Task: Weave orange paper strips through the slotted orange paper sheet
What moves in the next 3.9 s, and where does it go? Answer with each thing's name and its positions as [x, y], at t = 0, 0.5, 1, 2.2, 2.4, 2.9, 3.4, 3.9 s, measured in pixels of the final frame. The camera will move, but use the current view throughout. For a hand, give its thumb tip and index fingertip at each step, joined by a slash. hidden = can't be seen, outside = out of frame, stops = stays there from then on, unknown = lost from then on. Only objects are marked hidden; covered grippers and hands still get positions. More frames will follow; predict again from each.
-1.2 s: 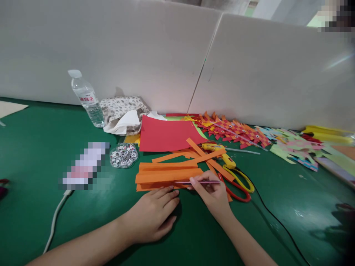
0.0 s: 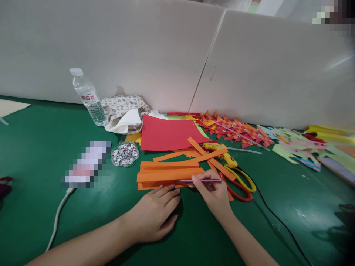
pink craft knife: [200, 180] [200, 180] [205, 181] [213, 168] [202, 168] [223, 173] [205, 173] [202, 172]
folded orange paper sheet: [170, 174] [170, 174] [171, 170] [175, 169] [175, 167] [183, 158] [172, 167] [175, 171]
orange paper strip: hidden hidden [169, 185] [170, 185] [170, 185] [158, 169] hidden hidden
left hand: [175, 217]/[183, 201] [175, 217]/[183, 201] [176, 216]/[184, 200] [176, 215]/[183, 199] [176, 215]/[184, 200] [166, 181]/[168, 172] [148, 158]/[146, 162] [160, 174]/[151, 180]
right hand: [194, 178]/[199, 183] [192, 178]/[198, 182] [197, 177]/[202, 182] [199, 175]/[198, 172] [197, 174]/[197, 180] [206, 175]/[208, 179] [204, 181]/[199, 186] [202, 186]/[197, 185]

